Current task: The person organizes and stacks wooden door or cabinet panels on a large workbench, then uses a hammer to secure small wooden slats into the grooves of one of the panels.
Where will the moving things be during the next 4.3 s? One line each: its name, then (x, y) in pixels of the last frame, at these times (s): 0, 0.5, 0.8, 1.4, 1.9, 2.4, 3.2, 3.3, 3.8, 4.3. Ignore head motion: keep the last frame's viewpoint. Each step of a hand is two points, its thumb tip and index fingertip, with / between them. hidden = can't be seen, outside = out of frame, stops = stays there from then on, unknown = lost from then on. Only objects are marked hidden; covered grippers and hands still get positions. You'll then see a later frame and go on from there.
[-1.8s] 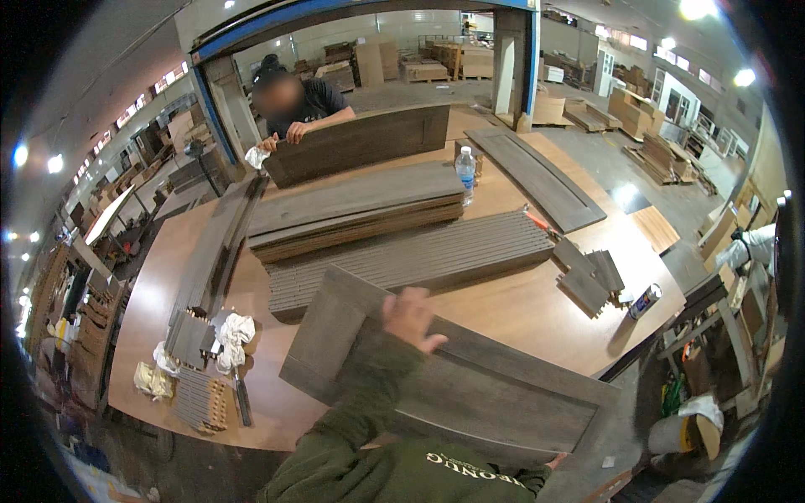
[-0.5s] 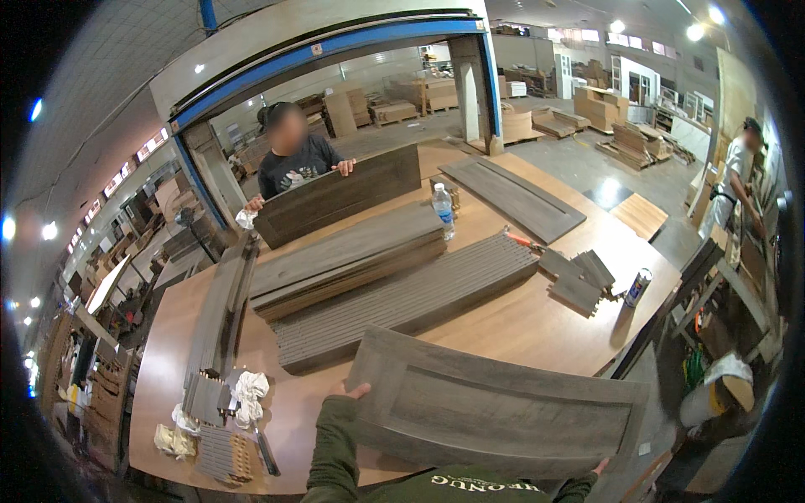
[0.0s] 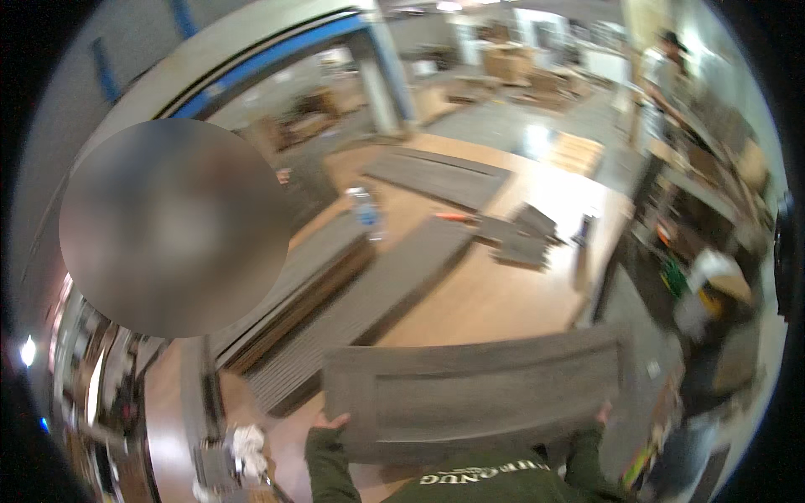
gray wooden cabinet door panel: (481, 396) (504, 390) (553, 369) (608, 297) (598, 284) (606, 294) stops
left hand: (343, 415)/(338, 407) (416, 404)/(413, 390) (542, 356)/(539, 343) (629, 261)/(626, 250) (631, 257)/(632, 252) (618, 285)/(618, 283) (581, 285)/(582, 274) (567, 302)/(568, 291) (517, 343)/(518, 338) (501, 356)/(503, 351)
right hand: (608, 402)/(594, 395) (576, 413)/(568, 427) (601, 387)/(593, 401) (608, 302)/(604, 317) (611, 281)/(612, 290) (656, 240)/(631, 235) (638, 270)/(587, 274) (625, 280)/(573, 289) (569, 302)/(519, 332) (556, 313)/(509, 342)

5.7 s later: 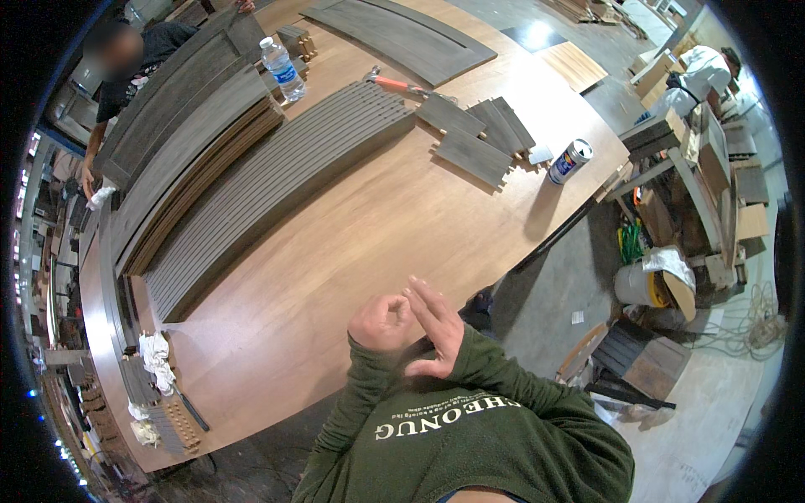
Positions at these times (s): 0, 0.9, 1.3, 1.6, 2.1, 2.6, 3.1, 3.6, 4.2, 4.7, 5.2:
blue and silver drink can: (570, 162) (570, 162) (570, 162) (570, 162) (570, 162) (570, 162) (570, 162) (570, 162) (589, 154) (766, 309) hidden
left hand: (403, 304)/(399, 301) (370, 295)/(378, 281) (396, 298)/(395, 290) (398, 296)/(393, 295) (389, 294)/(386, 291) (388, 296)/(386, 291) (392, 304)/(392, 298) (352, 298)/(343, 289) (352, 276)/(349, 267) (367, 251)/(353, 240) (369, 251)/(362, 243)
right hand: (407, 371)/(413, 291) (478, 295)/(398, 289) (445, 316)/(403, 284) (430, 338)/(406, 288) (471, 293)/(397, 290) (462, 303)/(396, 291) (449, 290)/(396, 298) (535, 233)/(550, 225) (576, 159)/(599, 145) unknown

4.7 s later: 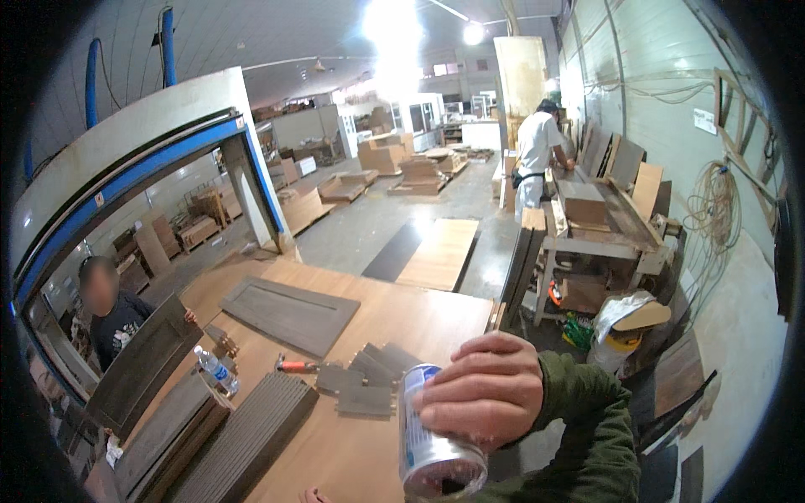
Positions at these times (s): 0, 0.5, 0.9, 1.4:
blue and silver drink can: (435, 431) (447, 451) outside outside
left hand: (324, 491)/(310, 487) (321, 491)/(315, 487) (320, 477)/(315, 471) (321, 494)/(317, 488)
right hand: (443, 443)/(429, 414) (445, 482)/(460, 487) outside outside

